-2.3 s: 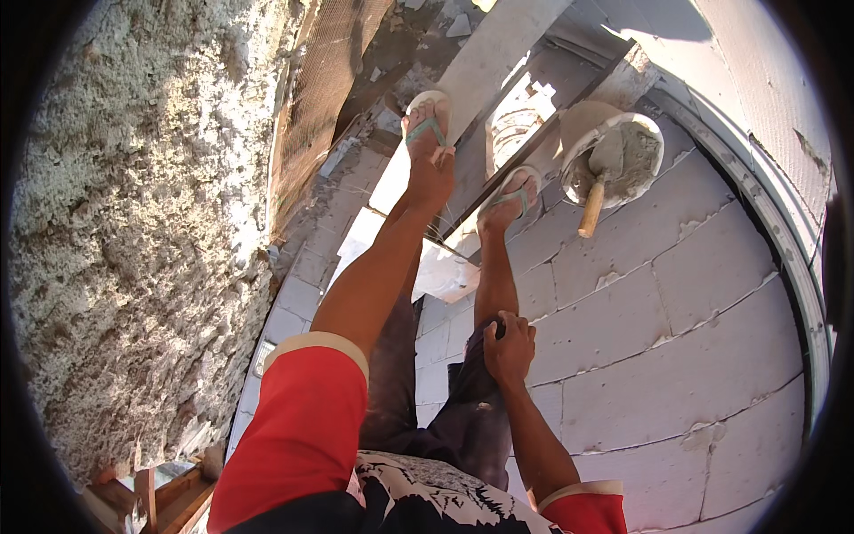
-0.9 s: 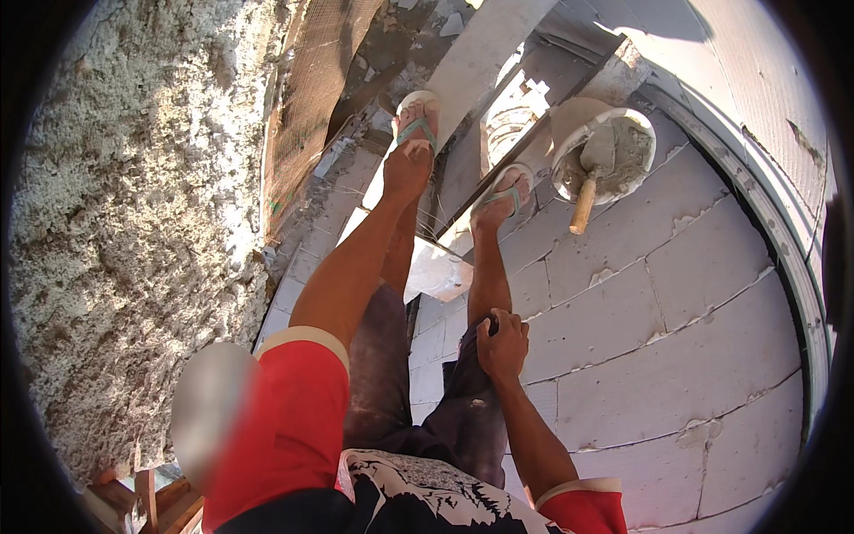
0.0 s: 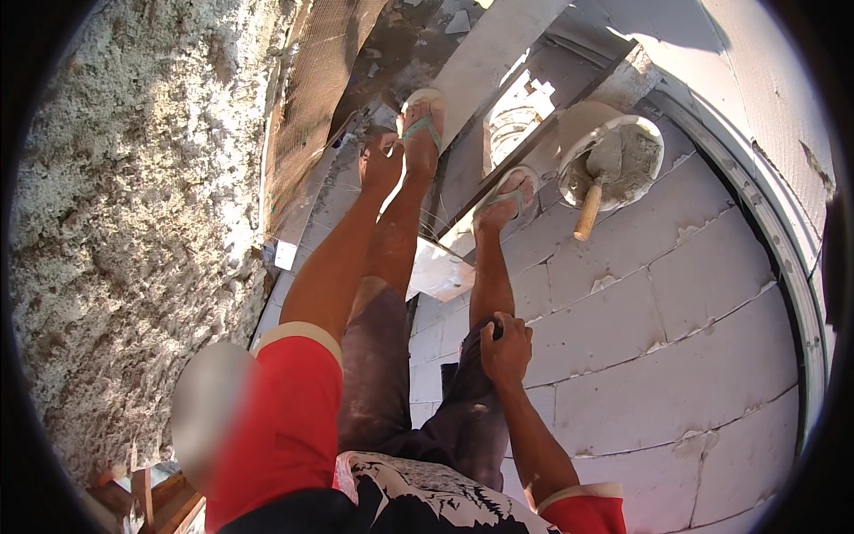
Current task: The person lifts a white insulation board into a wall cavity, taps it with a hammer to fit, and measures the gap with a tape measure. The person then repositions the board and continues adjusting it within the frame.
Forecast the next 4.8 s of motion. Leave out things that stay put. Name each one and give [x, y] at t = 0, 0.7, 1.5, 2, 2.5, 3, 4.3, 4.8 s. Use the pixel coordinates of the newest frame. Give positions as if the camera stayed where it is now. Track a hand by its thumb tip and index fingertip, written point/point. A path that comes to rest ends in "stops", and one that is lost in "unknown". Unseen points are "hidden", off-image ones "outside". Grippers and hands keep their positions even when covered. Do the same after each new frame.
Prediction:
white rectangular block (insulation board): [306, 200] [306, 200] [280, 262] [232, 461] outside hidden hidden hidden
left hand: [400, 143]/[396, 137] [325, 311]/[279, 294] [307, 311]/[274, 291] [276, 418]/[226, 389] outside unknown
right hand: [493, 327]/[501, 315] [506, 327]/[512, 314] [520, 311]/[524, 295] [369, 347]/[334, 310] [387, 495]/[367, 515] unknown

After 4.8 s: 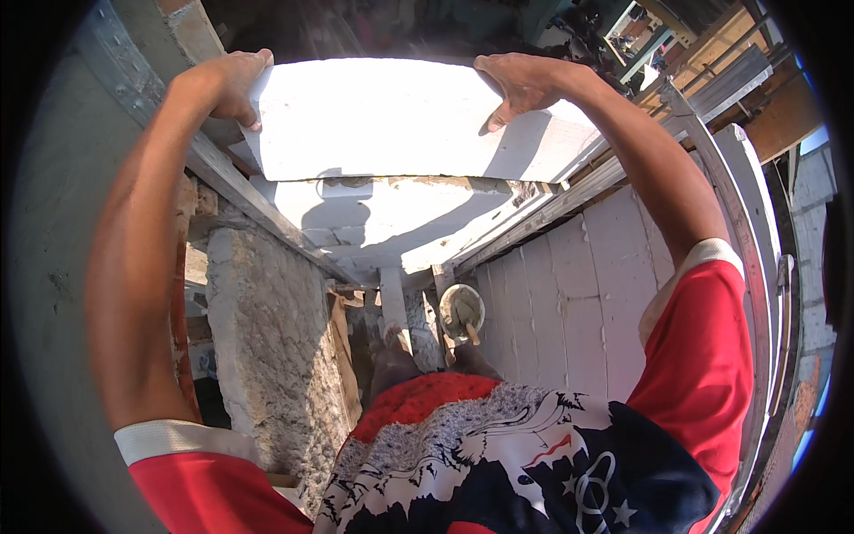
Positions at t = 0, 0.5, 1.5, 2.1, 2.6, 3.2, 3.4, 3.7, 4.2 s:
white rectangular block (insulation board): [400, 120] [408, 131] [411, 143] [447, 142] [461, 142] [486, 143] [484, 138] [484, 142] [488, 146]
left hand: [246, 123]/[259, 68] [270, 147]/[278, 92] [286, 154]/[292, 101] [309, 159]/[312, 94] [585, 97]/[581, 68] [646, 125]/[640, 106] [644, 121]/[641, 103] [658, 115]/[651, 97] [654, 112]/[642, 107]
right hand: [493, 135]/[489, 76] [501, 139]/[497, 92] [508, 159]/[500, 101] [491, 160]/[498, 98] [485, 158]/[500, 104] [492, 175]/[502, 118] [491, 173]/[502, 113] [492, 173]/[502, 116] [498, 180]/[500, 122]

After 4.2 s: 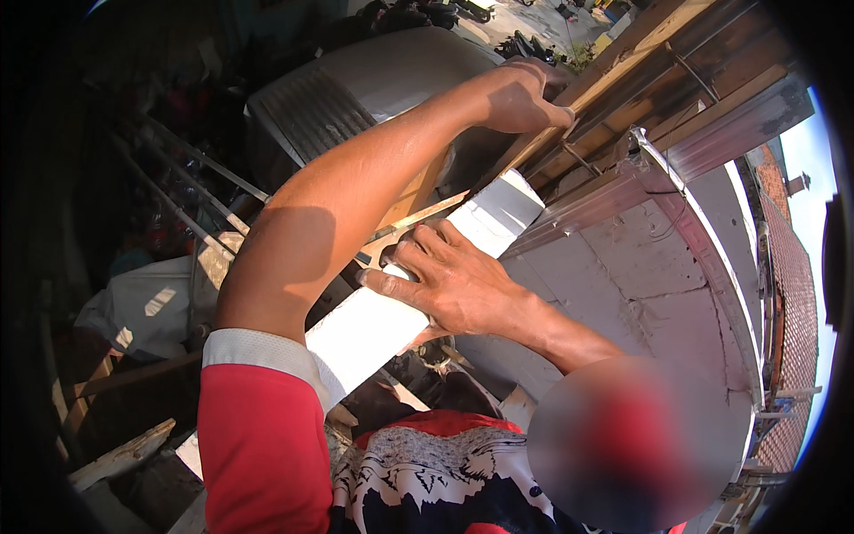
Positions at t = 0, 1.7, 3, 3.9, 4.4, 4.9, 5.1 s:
white rectangular block (insulation board): [378, 318] [344, 323] [308, 371] [309, 255] [330, 296] [328, 315] [328, 301]
claw hammer with wooden handle: [762, 264] [762, 264] [762, 264] [762, 264] [761, 252] [790, 342] [666, 313]
left hand: [574, 125]/[541, 100] [523, 141]/[482, 37] [225, 434]/[211, 422] [195, 408]/[189, 411] [222, 435]/[205, 415] [252, 420]/[215, 411] [230, 438]/[198, 420]
right hand: [414, 346]/[371, 277] [424, 298]/[371, 245] [419, 298]/[358, 232] [600, 400]/[630, 363] [765, 278]/[772, 259] [805, 332]/[800, 299] [660, 356]/[652, 322]

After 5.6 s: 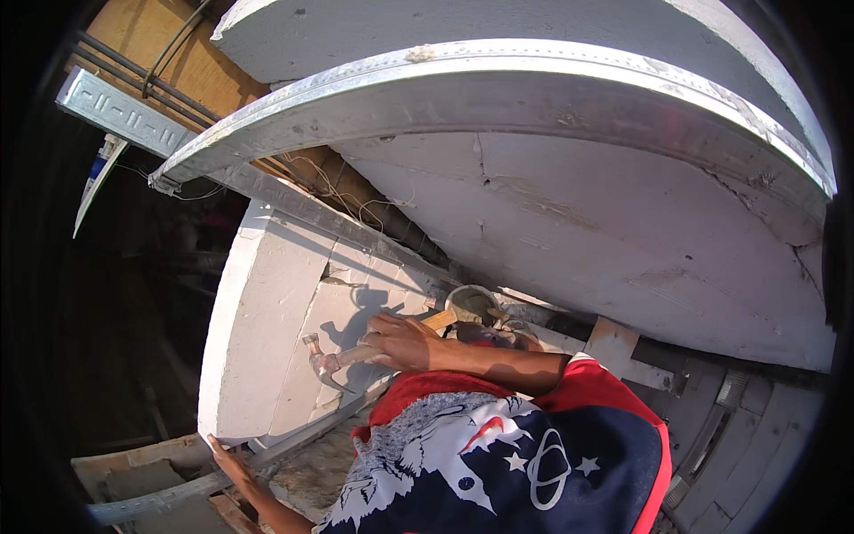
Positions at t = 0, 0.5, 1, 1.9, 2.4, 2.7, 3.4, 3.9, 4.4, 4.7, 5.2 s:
white rectangular block (insulation board): [260, 320] [258, 324] [252, 335] [246, 334] [249, 338] [249, 334] [248, 337] [249, 341] [246, 346] [240, 360] [240, 362]
claw hammer with wooden handle: [350, 356] [350, 396] [331, 454] [273, 455] [272, 445] [275, 444] [270, 449] [271, 446] [277, 457] [303, 451] [220, 289]
left hand: [207, 436]/[211, 429] [226, 431]/[198, 424] [238, 420]/[202, 402] [235, 426]/[202, 405] [235, 426]/[202, 405] [234, 423]/[204, 403] [235, 422]/[202, 402] [237, 422]/[202, 400] [237, 420]/[201, 399] [217, 409]/[197, 400] [191, 406]/[198, 402]
right hand: [375, 361]/[365, 342] [382, 395]/[368, 377] [348, 456]/[340, 441] [276, 465]/[282, 462] [272, 455]/[278, 456] [273, 454]/[278, 452] [271, 461]/[277, 458] [270, 461]/[276, 456] [283, 468]/[284, 453] [321, 450]/[308, 441] [225, 285]/[235, 260]

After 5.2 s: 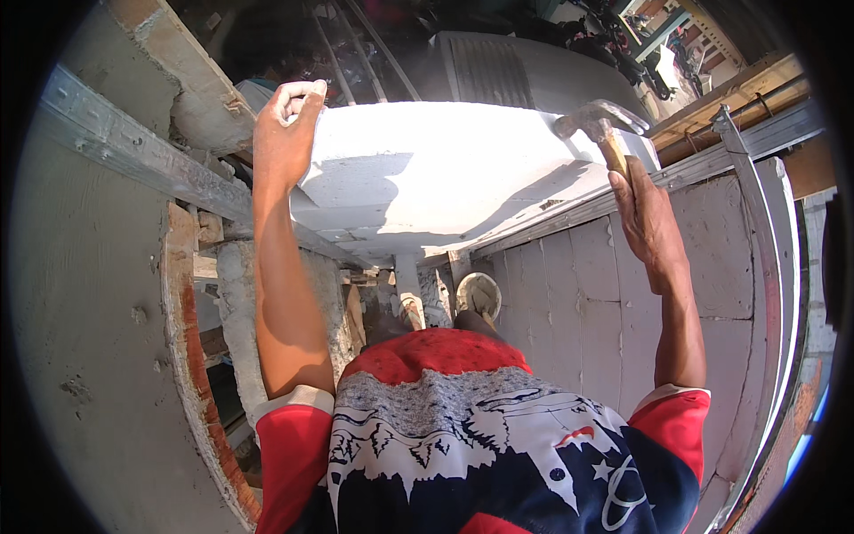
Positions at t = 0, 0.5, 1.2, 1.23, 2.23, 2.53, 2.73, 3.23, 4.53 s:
white rectangular block (insulation board): [454, 150] [468, 147] [442, 147] [445, 152] [426, 148] [431, 144] [430, 144] [454, 148] [446, 118]
claw hammer with wooden handle: [610, 147] [699, 132] [562, 124] [565, 124] [470, 73] [507, 98] [590, 83] [650, 134] [658, 118]
left hand: [318, 87]/[316, 94] [318, 96]/[309, 92] [321, 96]/[309, 92] [323, 98]/[310, 93] [309, 93]/[306, 88] [310, 91]/[305, 85] [310, 92]/[304, 86] [305, 93]/[302, 85] [255, 173]/[266, 136]
right hand: [626, 161]/[629, 156] [679, 155]/[680, 162] [584, 141]/[592, 151] [580, 143]/[588, 153] [469, 115]/[485, 109] [510, 128]/[527, 127] [585, 111]/[590, 124] [644, 154]/[643, 158] [644, 132]/[641, 138]

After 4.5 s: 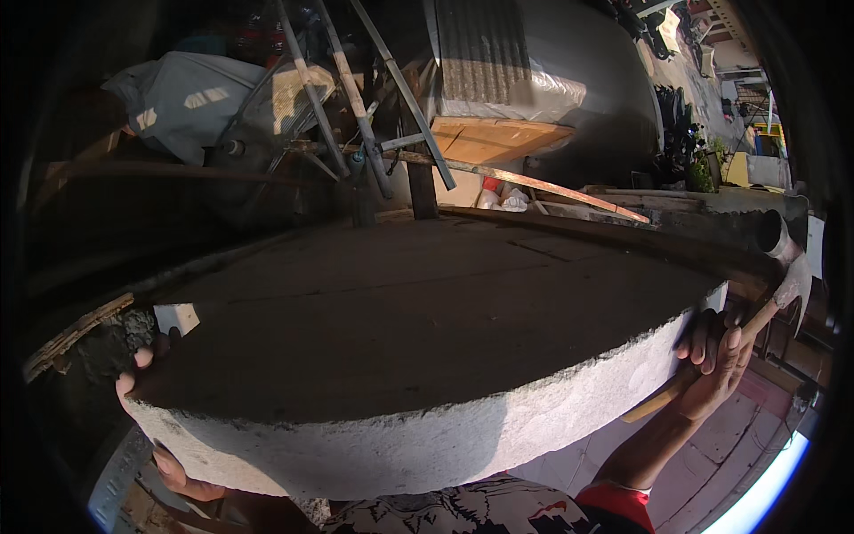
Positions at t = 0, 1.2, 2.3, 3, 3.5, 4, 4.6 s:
white rectangular block (insulation board): [427, 387] [423, 313] [564, 330] [539, 347] [441, 260] [448, 220] [448, 220]
claw hammer with wooden handle: [765, 315] [752, 310] [750, 392] [740, 363] [704, 305] [517, 438] [530, 419]
left hand: [153, 464]/[120, 363] [143, 431]/[124, 319] [149, 339]/[154, 270] [143, 350]/[148, 276] [168, 457]/[127, 417] [541, 442]/[536, 378] [281, 477]/[242, 407]
right hand: [740, 330]/[728, 309] [731, 327]/[713, 304] [727, 403]/[709, 377] [713, 368]/[694, 347] [684, 326]/[713, 294] [504, 441]/[534, 418] [522, 437]/[535, 411]

